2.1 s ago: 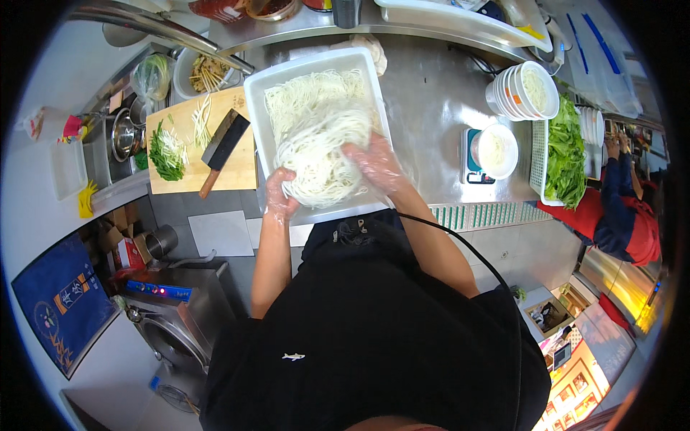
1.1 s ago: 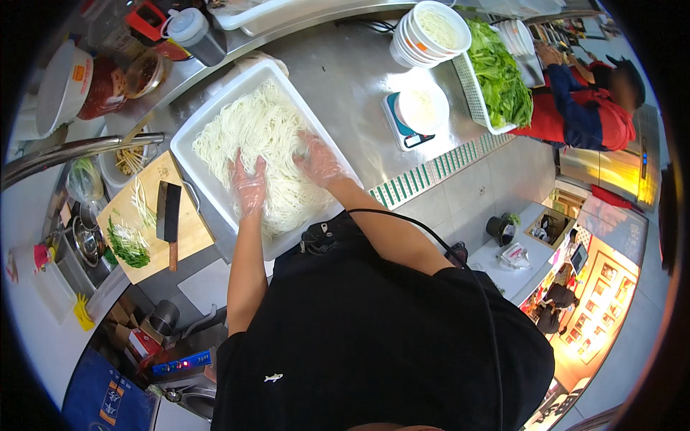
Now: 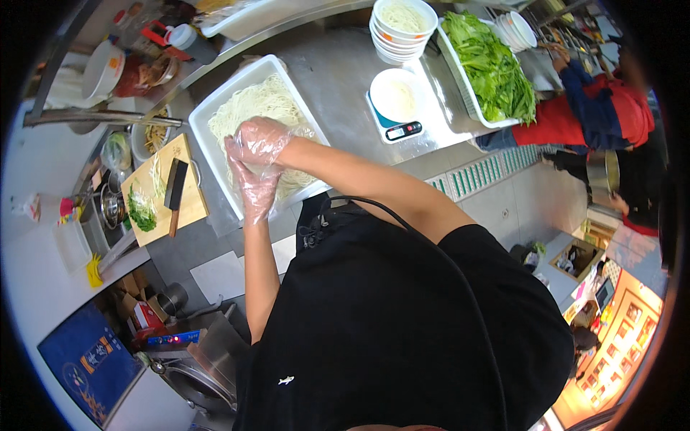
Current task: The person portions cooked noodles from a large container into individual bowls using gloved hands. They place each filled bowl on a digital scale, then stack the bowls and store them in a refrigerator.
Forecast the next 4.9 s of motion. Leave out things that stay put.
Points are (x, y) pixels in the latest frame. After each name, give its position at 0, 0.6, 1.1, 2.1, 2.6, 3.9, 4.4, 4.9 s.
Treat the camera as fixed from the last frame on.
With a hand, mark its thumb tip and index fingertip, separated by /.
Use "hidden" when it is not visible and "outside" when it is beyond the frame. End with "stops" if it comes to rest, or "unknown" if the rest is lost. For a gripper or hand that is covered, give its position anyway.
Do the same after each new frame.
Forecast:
handful of white noodles: (257, 138) (221, 103) (112, 89) (95, 77) (152, 70) (419, 75) (391, 97) (396, 100)
left hand: (285, 162)/(229, 139) (199, 73)/(177, 60) (88, 43)/(109, 80) (86, 64)/(91, 51) (163, 133)/(97, 91) (384, 69)/(389, 65) (378, 104)/(376, 101) (319, 143)/(310, 136)
right hand: (234, 144)/(249, 147) (104, 94)/(119, 82) unknown

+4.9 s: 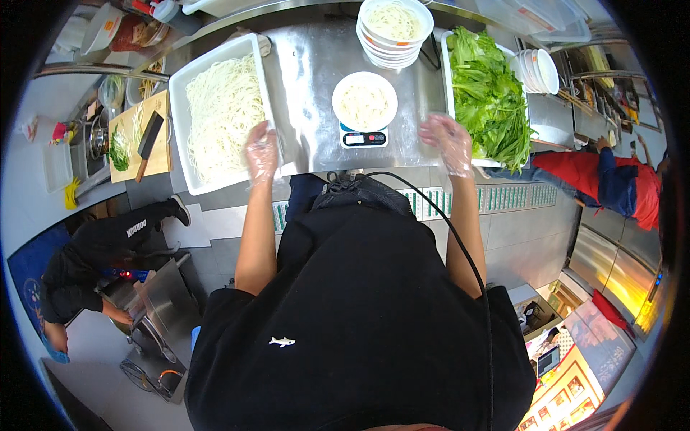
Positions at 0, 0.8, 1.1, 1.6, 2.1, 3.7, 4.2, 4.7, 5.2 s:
left hand: (273, 131)/(268, 122) (269, 157)/(262, 147) (260, 190)/(255, 182) (278, 150)/(276, 139) (379, 123)/(356, 76) unknown
right hand: (433, 120)/(429, 117) (367, 105)/(363, 100) (376, 107)/(375, 104) (388, 99)/(387, 98) (413, 79)/(404, 70) (155, 47)/(156, 40) (285, 121)/(283, 108) (380, 111)/(387, 101) (380, 102)/(386, 101)

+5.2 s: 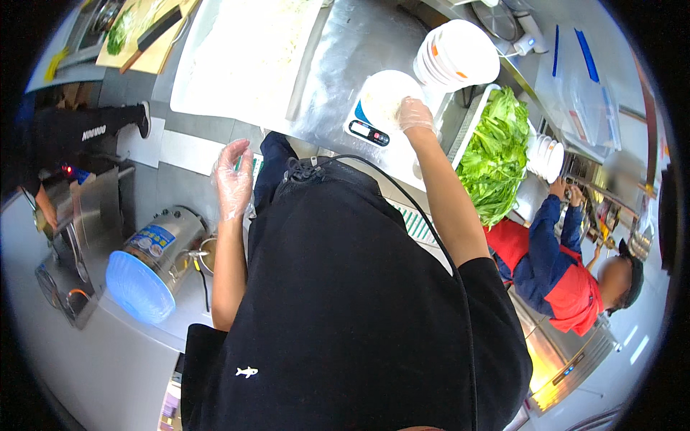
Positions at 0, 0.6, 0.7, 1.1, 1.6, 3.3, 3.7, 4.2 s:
left hand: (250, 152)/(247, 143) (263, 149)/(262, 142) (260, 150)/(260, 144) (252, 156)/(252, 149) (270, 148)/(268, 140) outside unknown

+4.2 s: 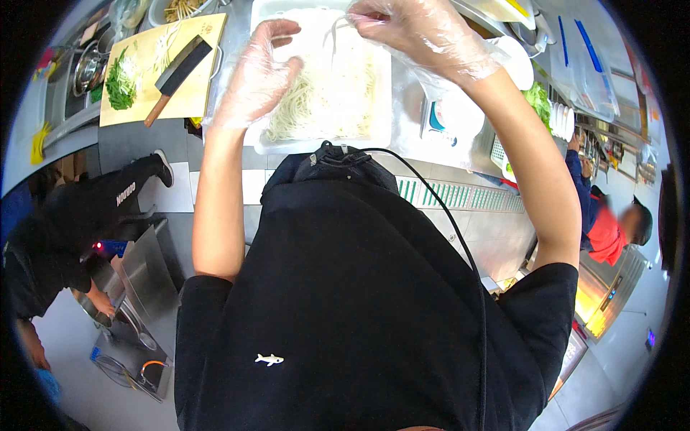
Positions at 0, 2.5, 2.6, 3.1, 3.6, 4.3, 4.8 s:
long noodle strand: (336, 27) hidden hidden (607, 138) (603, 143) hidden hidden
left hand: (304, 54)/(297, 28) (312, 112)/(308, 107) (314, 115)/(310, 111) (347, 126)/(340, 124) (360, 138)/(354, 133) (355, 131)/(349, 126) (420, 111)/(414, 105)

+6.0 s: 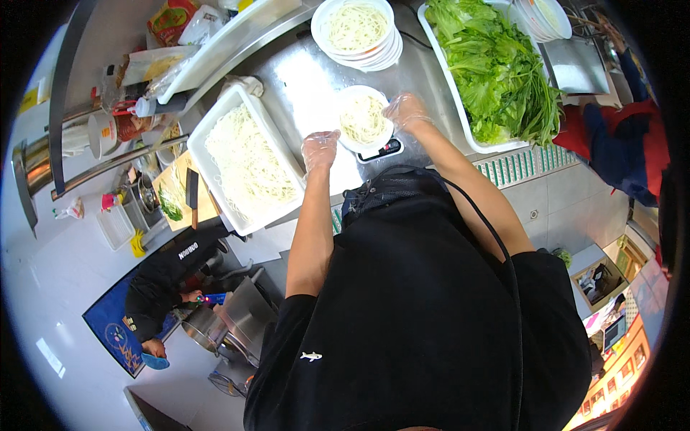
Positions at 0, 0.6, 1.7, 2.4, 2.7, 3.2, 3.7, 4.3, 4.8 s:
white paper noodle bowl: (362, 119) (355, 104) (355, 23) (355, 23) (355, 23) (355, 23) (344, 15) (346, 17) (340, 17)
handful of white noodles: (362, 120) (356, 107) (356, 24) (356, 24) (356, 24) (356, 24) (347, 16) stops
left hand: (334, 133)/(328, 138) (314, 118)/(312, 129) (347, 138)/(339, 135) (346, 137)/(346, 145) (331, 140)/(326, 147) (343, 80)/(338, 50) (353, 50)/(339, 35) (352, 58)/(346, 47) (347, 59)/(344, 45)
right hand: (384, 111)/(392, 109) (393, 88)/(404, 91) (402, 145)/(408, 141) (392, 143)/(403, 142) (417, 143)/(425, 146) (423, 166)/(419, 165) (395, 100)/(398, 96) (381, 57)/(393, 62) (370, 61)/(380, 63)

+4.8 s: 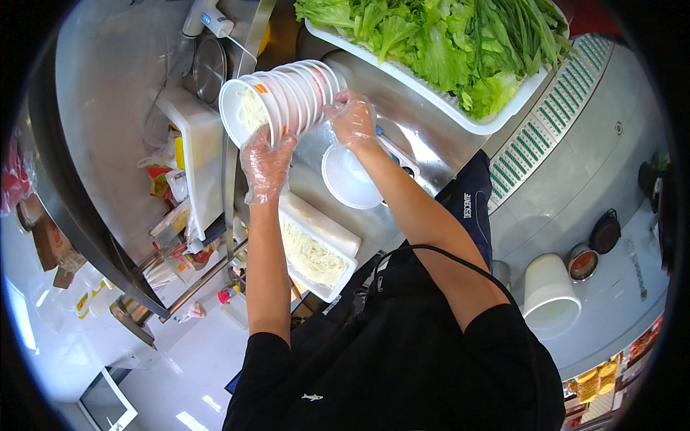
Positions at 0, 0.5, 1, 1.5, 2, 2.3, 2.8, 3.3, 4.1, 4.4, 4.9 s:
white paper noodle bowl: (248, 112) (248, 108) (222, 145) (277, 184) (307, 150) (260, 194) (202, 284) (202, 284) hidden hidden hidden
handful of white noodles: (251, 110) (246, 106) (219, 153) (275, 186) (303, 155) (269, 190) (162, 335) hidden hidden hidden hidden
left hand: (290, 135)/(280, 124) (270, 131)/(265, 128) (245, 175)/(236, 168) (296, 204)/(293, 196) (329, 166)/(327, 163) (278, 175)/(269, 173) (52, 241)/(35, 253) unknown
right hand: (324, 107)/(338, 99) (332, 103)/(341, 102) (336, 109)/(345, 108) (369, 122)/(374, 117) (355, 95)/(361, 89) (34, 137)/(38, 109) unknown

